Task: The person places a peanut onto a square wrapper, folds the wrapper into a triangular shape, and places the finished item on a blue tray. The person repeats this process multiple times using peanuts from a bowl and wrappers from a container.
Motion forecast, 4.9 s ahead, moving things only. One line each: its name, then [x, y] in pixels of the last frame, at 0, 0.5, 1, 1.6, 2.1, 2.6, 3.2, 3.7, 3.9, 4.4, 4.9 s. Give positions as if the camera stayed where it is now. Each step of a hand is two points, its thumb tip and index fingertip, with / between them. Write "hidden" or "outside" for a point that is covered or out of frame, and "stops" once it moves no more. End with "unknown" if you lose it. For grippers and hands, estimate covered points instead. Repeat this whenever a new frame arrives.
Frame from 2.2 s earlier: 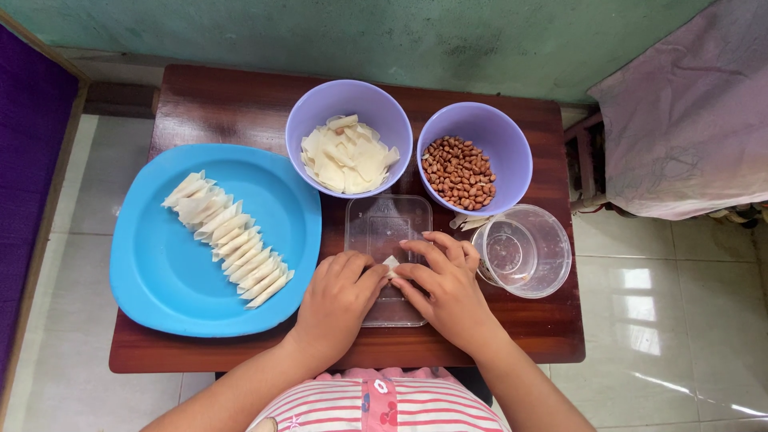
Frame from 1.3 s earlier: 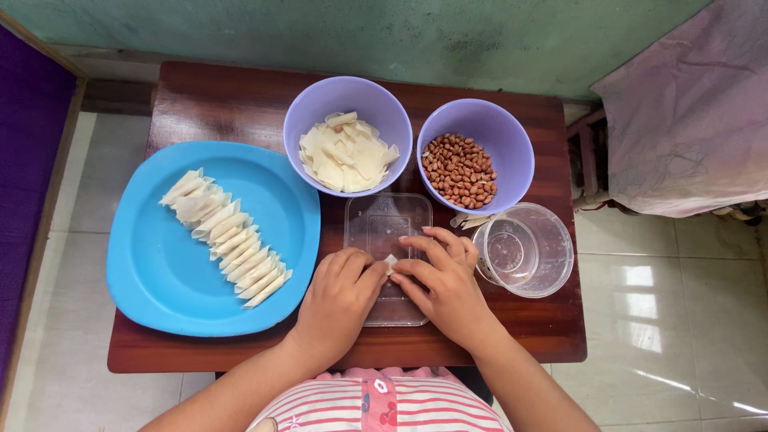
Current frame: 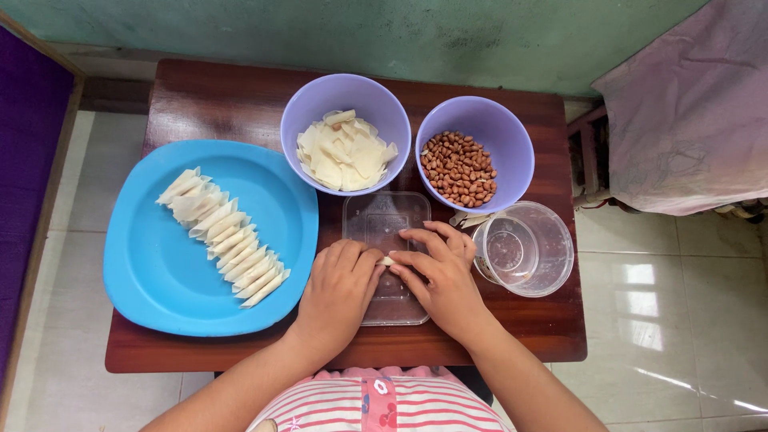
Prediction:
small rolled white wrapper: [386, 260] [386, 259] [394, 264] [387, 266] [384, 271] [385, 273] [399, 273] [395, 275] [391, 276] [383, 291] [302, 294]
left hand: [379, 264]/[378, 258] [378, 264]/[375, 258] [389, 270]/[395, 255] [386, 274]/[390, 259] [391, 279]/[391, 270] [392, 280]/[394, 269] [389, 279]/[392, 270] [397, 287]/[398, 269] [394, 280]/[397, 271] [381, 301]/[379, 293] [291, 309]/[290, 300]
right hand: [394, 267]/[392, 258] [396, 266]/[393, 256] [398, 269]/[392, 261] [394, 277]/[389, 254] [399, 277]/[394, 268] [399, 279]/[394, 270] [396, 283]/[396, 269] [399, 281]/[397, 271] [399, 281]/[396, 274] [387, 302]/[379, 291] [295, 307]/[291, 303]

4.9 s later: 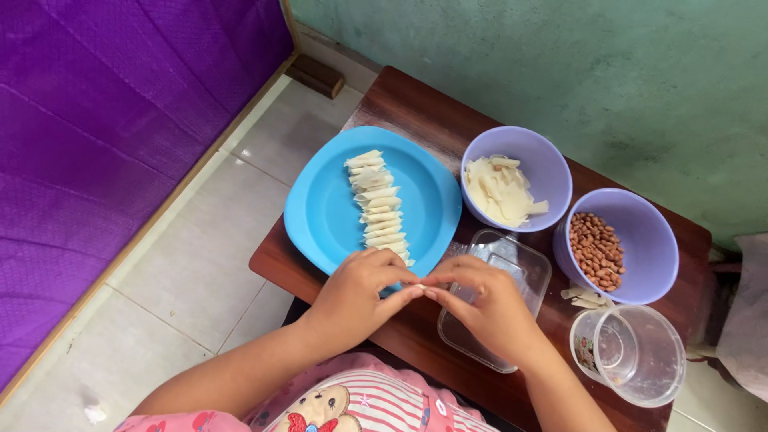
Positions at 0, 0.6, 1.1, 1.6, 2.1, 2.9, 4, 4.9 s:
small rolled white wrapper: [421, 287] [385, 244] stops
square white wrapper: [372, 180] [372, 180] [372, 180] [372, 180] [366, 181] [372, 187] [504, 311] [498, 308]
left hand: [423, 292]/[421, 285] [378, 248]/[382, 242] [376, 244]/[378, 239] [371, 228]/[368, 218] [355, 196]/[359, 188] [364, 198]/[369, 185] [471, 317]/[472, 319] [490, 322]/[480, 324]
right hand: [427, 292]/[421, 288] [390, 242]/[388, 239] [389, 244]/[388, 240] [394, 226]/[392, 215] [379, 186]/[375, 181] [385, 196]/[381, 198] [518, 322]/[514, 318] [503, 334]/[503, 324]

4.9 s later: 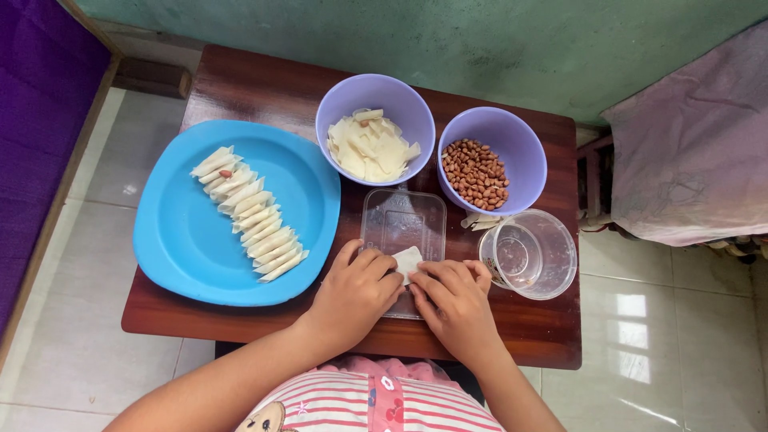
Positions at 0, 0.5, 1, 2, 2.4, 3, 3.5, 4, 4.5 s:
left hand: [401, 280]/[392, 285] [400, 273]/[394, 276] [410, 260]/[407, 257] [460, 175]/[462, 182] [457, 177]/[462, 185] [478, 240]/[459, 239] [413, 292]/[412, 252] [402, 276]/[404, 260] [400, 279]/[394, 277]
right hand: [415, 287]/[412, 277] [409, 279]/[409, 273] [452, 254]/[450, 247] [490, 198]/[487, 193] [482, 204]/[482, 195] [503, 247]/[497, 225] [425, 277]/[420, 263] [414, 274]/[412, 264] [408, 278]/[402, 263]

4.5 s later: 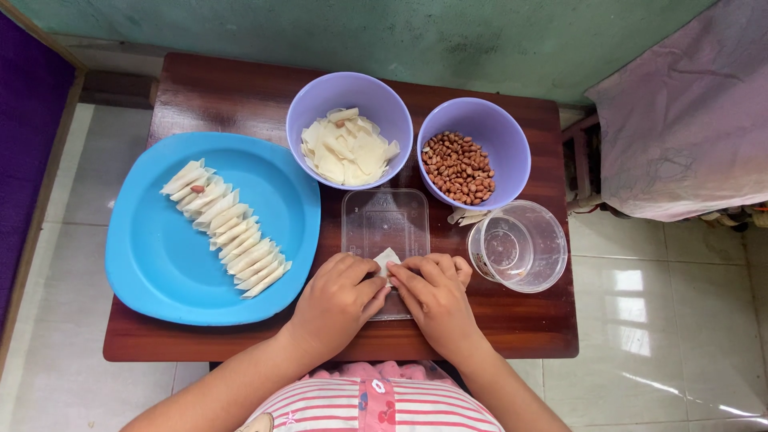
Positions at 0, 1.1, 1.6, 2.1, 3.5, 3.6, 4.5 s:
square white wrapper: [386, 264] [397, 283] [386, 263] [382, 267] [396, 269] stops
left hand: [387, 283]/[380, 281] [390, 281]/[389, 279] [380, 266]/[385, 248] [381, 271]/[377, 275] [383, 287]/[391, 275] [387, 284]/[390, 276] [386, 279]/[386, 279]
right hand: [395, 281]/[389, 265] [414, 275]/[415, 271] [409, 275]/[411, 276] [415, 276]/[415, 274] [399, 280]/[400, 280] stops

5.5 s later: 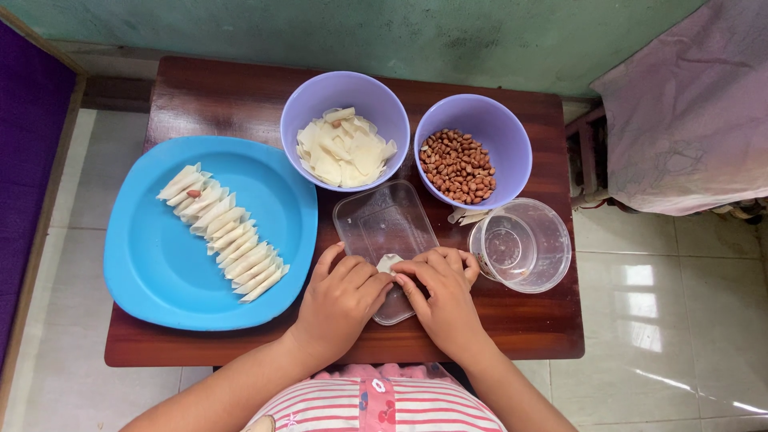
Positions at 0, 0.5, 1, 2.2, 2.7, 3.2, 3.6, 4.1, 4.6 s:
left hand: [387, 277]/[387, 280] [388, 283]/[386, 279] [386, 277]/[383, 278] [383, 275]/[377, 274] [383, 269]/[376, 274] [386, 271]/[378, 271] [389, 275]/[379, 266] stops

